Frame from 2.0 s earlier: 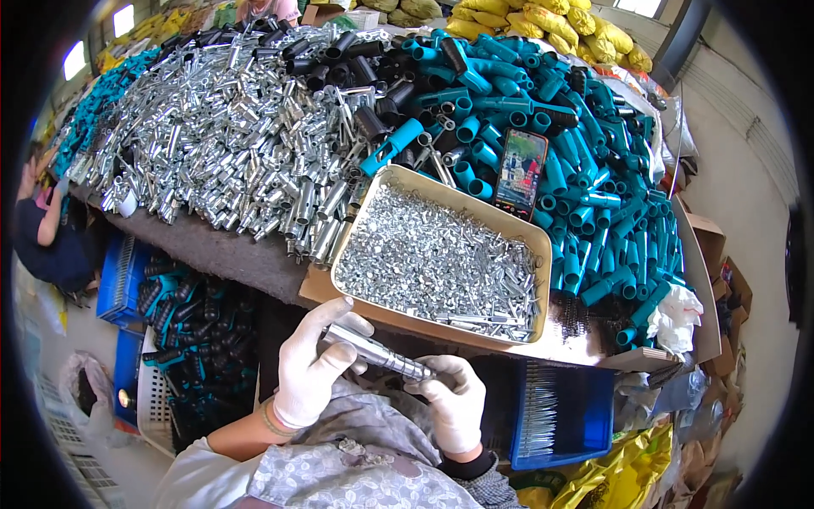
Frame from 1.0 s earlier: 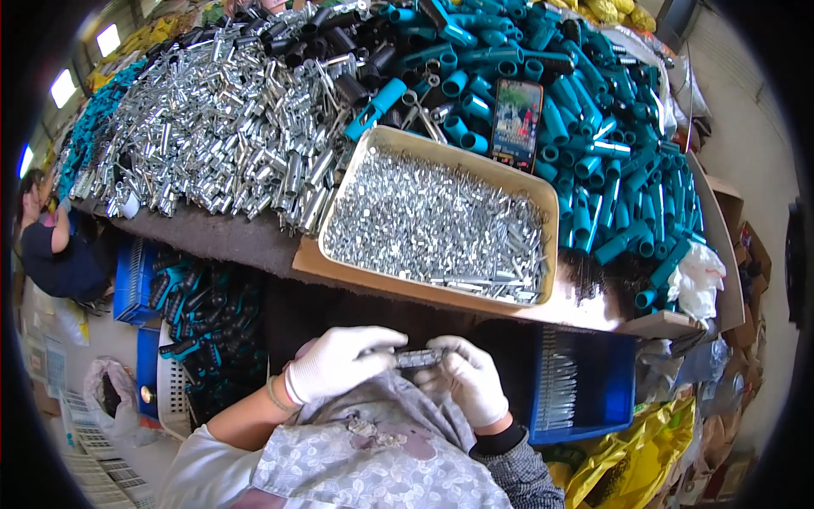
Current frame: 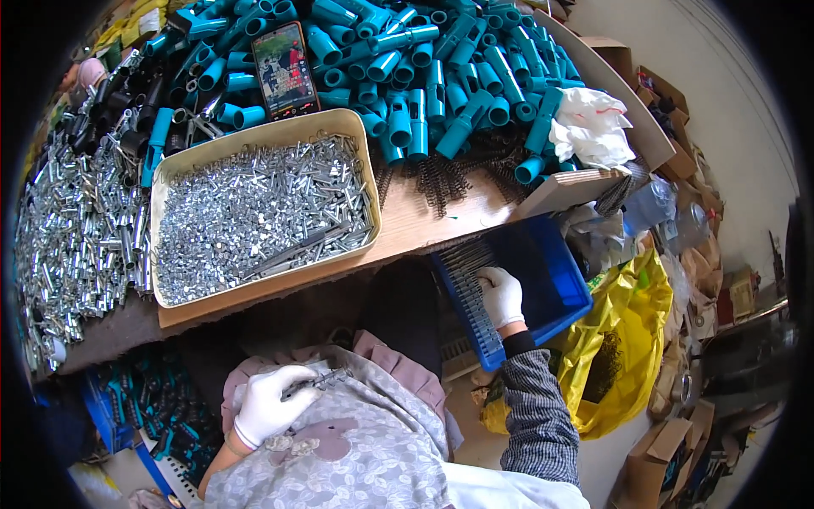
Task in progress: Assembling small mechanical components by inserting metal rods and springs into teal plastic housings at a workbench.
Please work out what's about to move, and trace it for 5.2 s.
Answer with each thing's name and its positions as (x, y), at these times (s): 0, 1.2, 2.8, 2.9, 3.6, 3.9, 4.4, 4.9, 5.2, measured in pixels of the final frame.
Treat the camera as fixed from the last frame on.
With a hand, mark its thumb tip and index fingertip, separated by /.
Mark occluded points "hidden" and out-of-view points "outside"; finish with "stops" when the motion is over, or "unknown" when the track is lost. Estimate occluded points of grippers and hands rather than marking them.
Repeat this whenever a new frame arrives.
slotted silver metal tube assembly: (315, 380) (281, 345) (204, 356) (204, 356) (210, 384) (236, 402) (225, 390) (241, 395) (251, 394)
thin metal rod: hidden (323, 357) (255, 375) (255, 375) (315, 325) (290, 360) (308, 329) (285, 365) (283, 367)
left hand: (316, 394)/(313, 376) (289, 372)/(270, 339) (214, 374)/(199, 348) (215, 374)/(199, 348) (226, 402)/(208, 379) (248, 416)/(234, 392) (233, 405)/(219, 383) (249, 406)/(237, 380) (261, 410)/(248, 385)
right hand: (478, 277)/(474, 274) (321, 360)/(321, 349) (262, 391)/(255, 372) (262, 390)/(255, 372) (332, 325)/(332, 320) (309, 361)/(308, 349) (330, 322)/(329, 311) (292, 367)/(292, 351) (286, 383)/(282, 363)

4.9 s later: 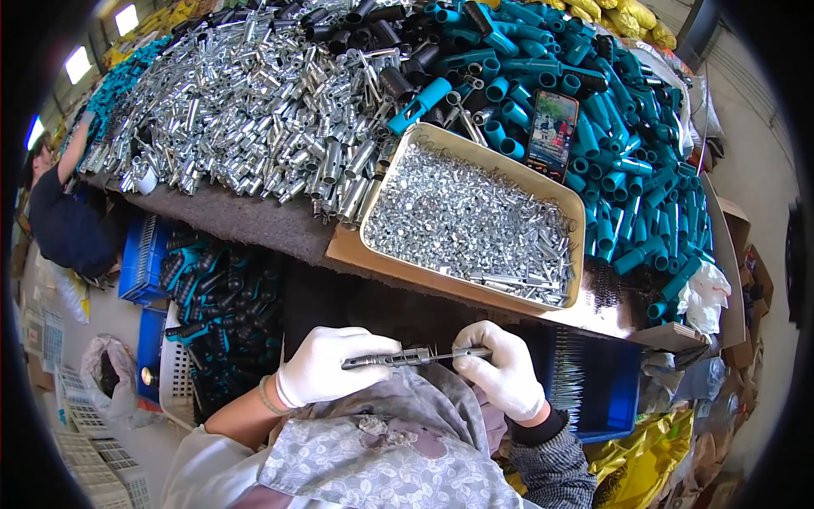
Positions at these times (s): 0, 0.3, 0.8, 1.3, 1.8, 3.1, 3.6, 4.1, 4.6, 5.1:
slotted silver metal tube assembly: (388, 359) (394, 362) (402, 352) (405, 348) (411, 350) (398, 335) (401, 371) (394, 383) hidden hidden
teal plastic housing: hidden hidden hidden hidden hidden (529, 292) (446, 370) (431, 383) (439, 376) (436, 364)
left hand: (388, 372)/(394, 345) (392, 380)/(398, 354) (402, 368)/(405, 340) (403, 360)/(406, 337) (409, 366)/(410, 342) (398, 352)/(397, 326) (417, 388)/(420, 354) (420, 405)/(434, 363) (446, 391)/(456, 355) (431, 385)/(440, 347)
right hand: (459, 361)/(461, 348) (441, 371)/(445, 353) (466, 366)/(470, 339) (445, 377)/(448, 344) (599, 257)/(606, 231) (538, 312)/(539, 279) (449, 386)/(449, 354) (442, 385)/(434, 347) (459, 350)/(452, 327) (527, 245)/(529, 244)

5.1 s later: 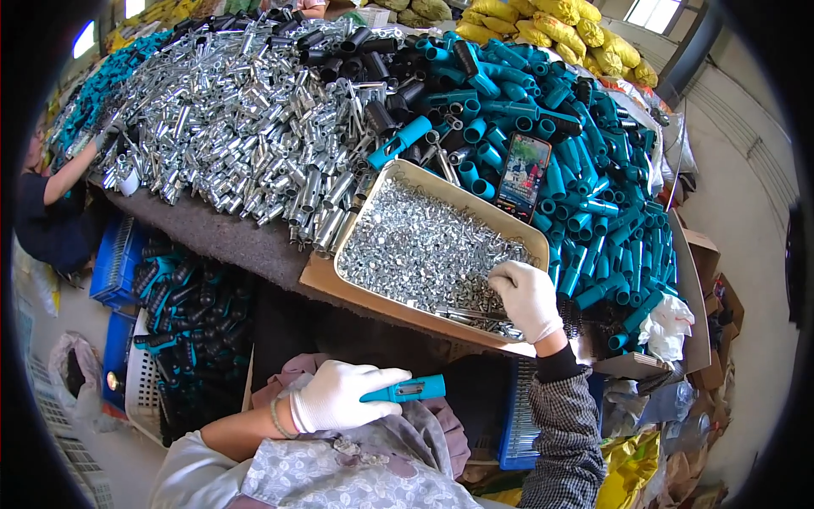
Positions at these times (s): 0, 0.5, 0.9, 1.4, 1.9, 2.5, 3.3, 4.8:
teal plastic housing: (402, 391) (397, 389) (393, 385) (383, 386) (382, 391) (388, 381) (381, 384) (374, 387)
small metal wire clip: hidden (518, 286) (518, 279) (397, 384) hidden hidden hidden hidden
left hand: (397, 410)/(406, 375) (392, 408)/(400, 375) (388, 405)/(396, 372) (387, 400)/(390, 371) (383, 408)/(385, 379) (358, 392)/(376, 364) (367, 398)/(380, 339) (366, 399)/(387, 351)
right hand: (492, 281)/(493, 280) (512, 293)/(516, 286) (515, 287)/(514, 284) (405, 385)/(403, 380) (395, 397)/(402, 380) (417, 312)/(422, 303) (384, 357)/(385, 350) (382, 404)/(383, 366)

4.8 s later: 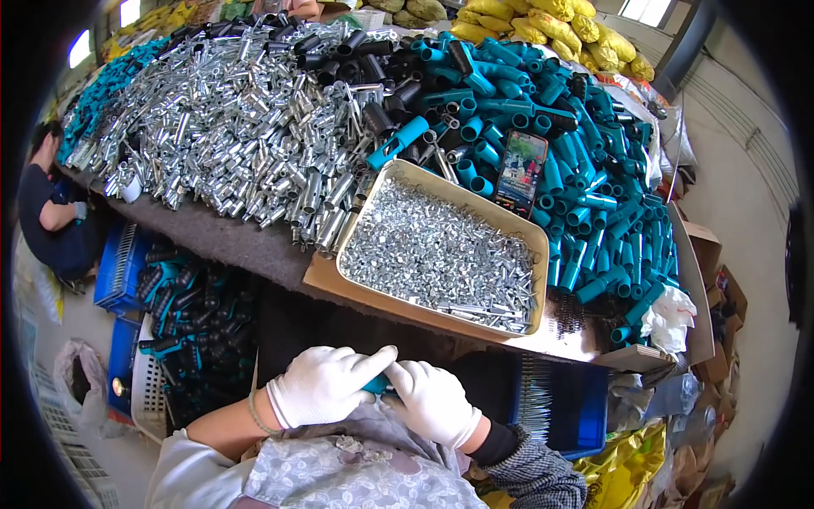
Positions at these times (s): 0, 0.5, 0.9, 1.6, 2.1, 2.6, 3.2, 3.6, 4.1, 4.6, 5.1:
slotted silver metal tube assembly: hidden hidden hidden (353, 398) (344, 395) (334, 392) (327, 392) (310, 389) (345, 422) hidden hidden
teal plastic housing: (378, 384) (377, 383) (397, 367) (381, 340) (389, 348) (365, 339) (357, 333) (330, 325) (394, 396) (416, 391) (438, 395)
black plastic sleeve: (379, 120) (379, 120) (379, 120) (379, 120) (379, 120) (379, 120) (379, 120) (367, 123) (430, 365) (437, 391) (450, 393)
left hand: (371, 397)/(390, 348) (382, 397)/(387, 355) (379, 389)/(384, 357) (368, 366)/(376, 337) (375, 373)/(386, 344) (342, 345)/(375, 338) (337, 343)/(368, 338) (309, 339)/(336, 322) (382, 390)/(402, 386) (439, 414)/(440, 358) (446, 421)/(450, 378)
right hand: (386, 401)/(386, 364) (400, 388)/(392, 369) (436, 269)/(445, 266) (387, 349)/(394, 347) (375, 352)/(385, 328) (531, 221)/(528, 196) (421, 144)/(424, 143) (368, 143)/(377, 120) (448, 363)/(441, 329) (451, 394)/(452, 373) (550, 325)/(564, 307)

